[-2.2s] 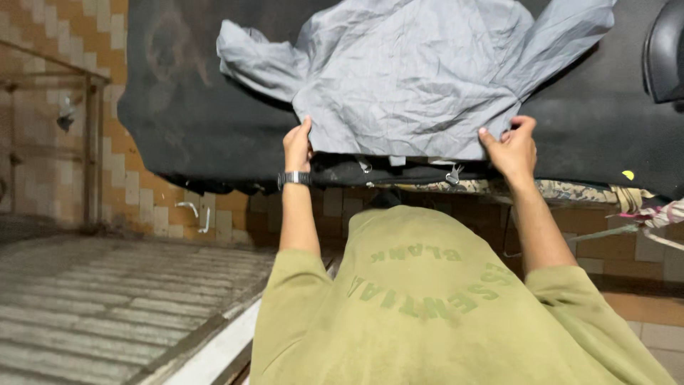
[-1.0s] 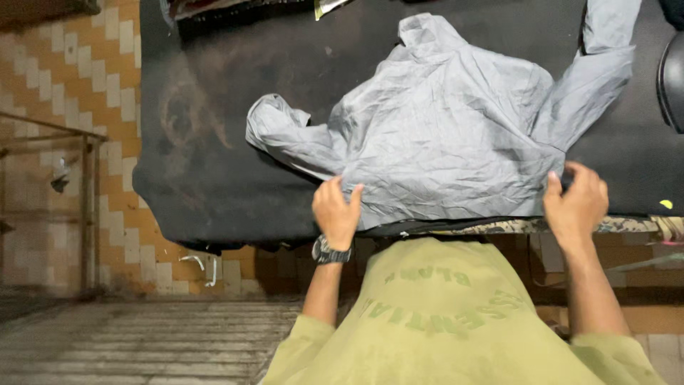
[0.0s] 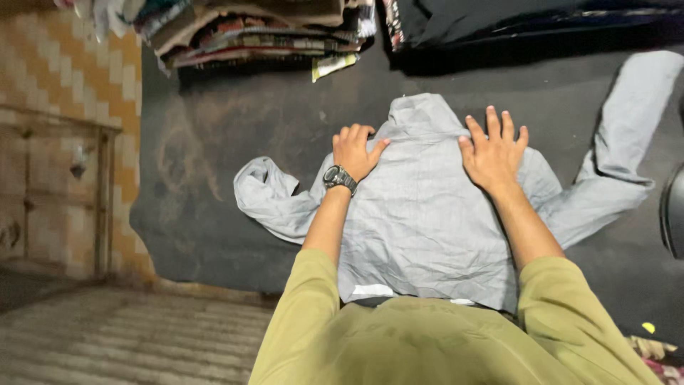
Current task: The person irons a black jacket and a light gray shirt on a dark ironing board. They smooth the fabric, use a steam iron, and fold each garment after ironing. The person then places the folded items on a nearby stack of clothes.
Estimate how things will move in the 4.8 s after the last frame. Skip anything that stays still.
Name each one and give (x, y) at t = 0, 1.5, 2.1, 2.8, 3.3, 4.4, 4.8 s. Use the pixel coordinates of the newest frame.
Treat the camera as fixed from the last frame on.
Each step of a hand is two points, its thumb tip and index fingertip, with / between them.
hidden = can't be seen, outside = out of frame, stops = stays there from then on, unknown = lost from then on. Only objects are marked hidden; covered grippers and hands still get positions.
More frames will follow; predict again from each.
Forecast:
light gray shirt: (427, 209) (436, 239) (429, 243) (434, 255) (434, 279) (434, 282) (433, 286)
left hand: (383, 139)/(373, 134) (386, 245)/(390, 245) (360, 228)/(373, 222) (403, 245)/(397, 217) (399, 262)/(407, 258) (440, 228)/(435, 219) (410, 258)/(406, 243)
right hand: (462, 139)/(468, 119) (485, 240)/(468, 242) (503, 260)/(478, 243) (479, 238)/(497, 230) (469, 263)/(473, 257) (463, 294)/(484, 286) (467, 293)/(471, 285)

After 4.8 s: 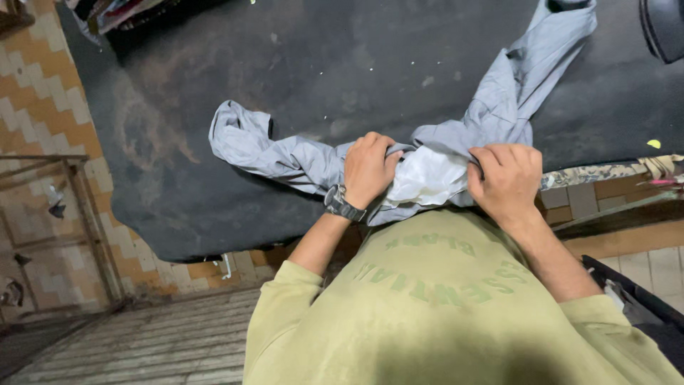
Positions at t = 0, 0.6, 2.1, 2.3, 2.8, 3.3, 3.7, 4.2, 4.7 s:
light gray shirt: (433, 171) (417, 179) (409, 101) (406, 95) (403, 101) (402, 97) (403, 99) (404, 99) (409, 97)
left hand: (403, 154)/(394, 141) (393, 160)/(388, 151) (281, 89)/(283, 91) (283, 56)/(278, 56) (352, 31)/(344, 22) (344, 29)/(332, 29) (341, 42)/(334, 40) (329, 50)/(327, 35) (369, 153)/(361, 133)
right hand: (467, 164)/(469, 153) (407, 155)/(405, 147) (513, 27)/(525, 25) outside (414, 2)/outside outside outside (435, 26)/(430, 4) (501, 120)/(517, 117)

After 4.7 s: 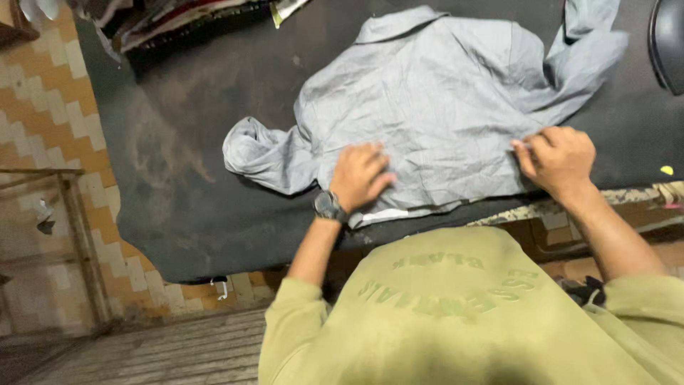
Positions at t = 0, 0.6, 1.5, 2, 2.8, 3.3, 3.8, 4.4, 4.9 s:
left hand: (387, 175)/(379, 156) (352, 223)/(352, 209) (358, 132)/(343, 108) (471, 120)/(463, 92) (528, 76)/(529, 34) (349, 89)/(340, 83) (332, 155)/(315, 154) (330, 146)/(303, 123) (333, 148)/(304, 121)
right hand: (515, 147)/(530, 144) (547, 155)/(552, 162) (513, 130)/(523, 111) outside outside (528, 138)/(526, 123) (528, 58)/(530, 44) (500, 111)/(508, 93) (527, 142)/(521, 125)

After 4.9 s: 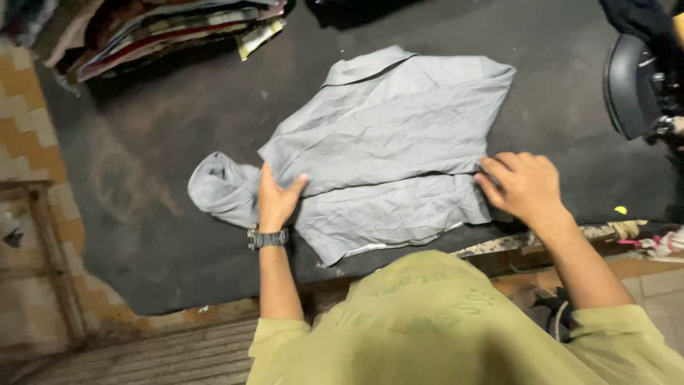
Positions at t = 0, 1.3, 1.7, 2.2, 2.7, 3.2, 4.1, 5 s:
left hand: (305, 179)/(274, 152) (299, 183)/(297, 189) (306, 187)/(285, 185) (406, 184)/(401, 167) (362, 151)/(361, 143) (390, 174)/(393, 135) (258, 201)/(243, 195) (277, 141)/(274, 136)
right hand: (493, 178)/(487, 163) (324, 173)/(317, 142) (482, 107)/(455, 94) (434, 106)/(414, 109) (383, 134)/(395, 118) (390, 158)/(398, 124) (484, 160)/(485, 157) (510, 137)/(514, 133)

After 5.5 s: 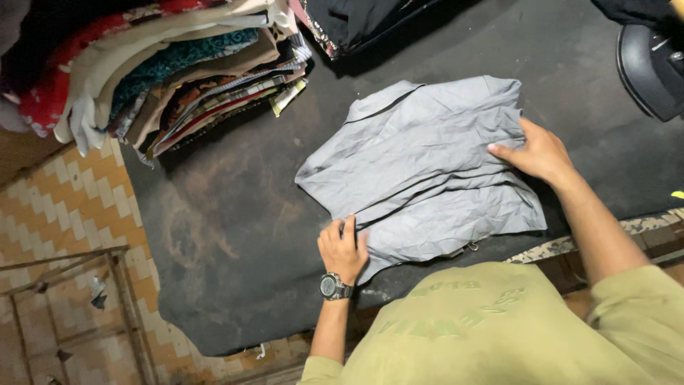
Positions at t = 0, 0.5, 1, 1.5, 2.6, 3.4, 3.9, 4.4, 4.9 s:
light gray shirt: (422, 171) (419, 171) (415, 166) (418, 168) (405, 168) (409, 177) stops
black steam iron with wooden handle: (654, 70) (654, 70) (654, 70) (654, 70) (654, 70) (667, 52) (592, 78) (424, 161) (468, 137)
left hand: (359, 236)/(347, 219) (376, 212)/(359, 192) (449, 185)/(437, 143) (428, 164)/(404, 128) (429, 120)/(421, 120) (325, 205)/(317, 206) (316, 212)/(308, 210) (313, 166)/(309, 164) (313, 177)/(308, 180)
right hand: (492, 151)/(512, 123) (485, 156)/(511, 118) (510, 154)/(525, 152) (437, 186)/(442, 180) (435, 188)/(432, 185) (680, 48)/outside (618, 78)/(647, 56) (420, 163)/(430, 134) (471, 151)/(483, 117)

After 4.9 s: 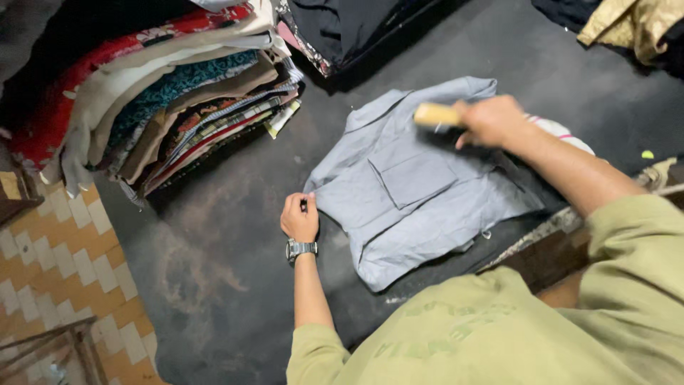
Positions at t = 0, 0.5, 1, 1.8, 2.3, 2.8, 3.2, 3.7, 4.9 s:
black steam iron with wooden handle: (454, 134) (438, 91) (362, 129) (418, 168) (328, 177) (347, 199) (351, 151) (394, 179) (564, 58)
left hand: (313, 194)/(307, 198) (345, 146)/(331, 142) (327, 156)/(319, 155) (310, 195)/(306, 191) (344, 211)/(316, 209) (334, 240)/(316, 234) (300, 247)/(277, 247) (304, 243)/(279, 242) (347, 263)/(357, 234)
right hand: (459, 147)/(464, 114) (450, 86)/(458, 74) (366, 128)/(364, 110) (428, 161)/(430, 144) (326, 173)/(328, 153) (356, 195)/(344, 172) (348, 140)/(346, 126) (406, 182)/(398, 159) (505, 160)/(476, 155)

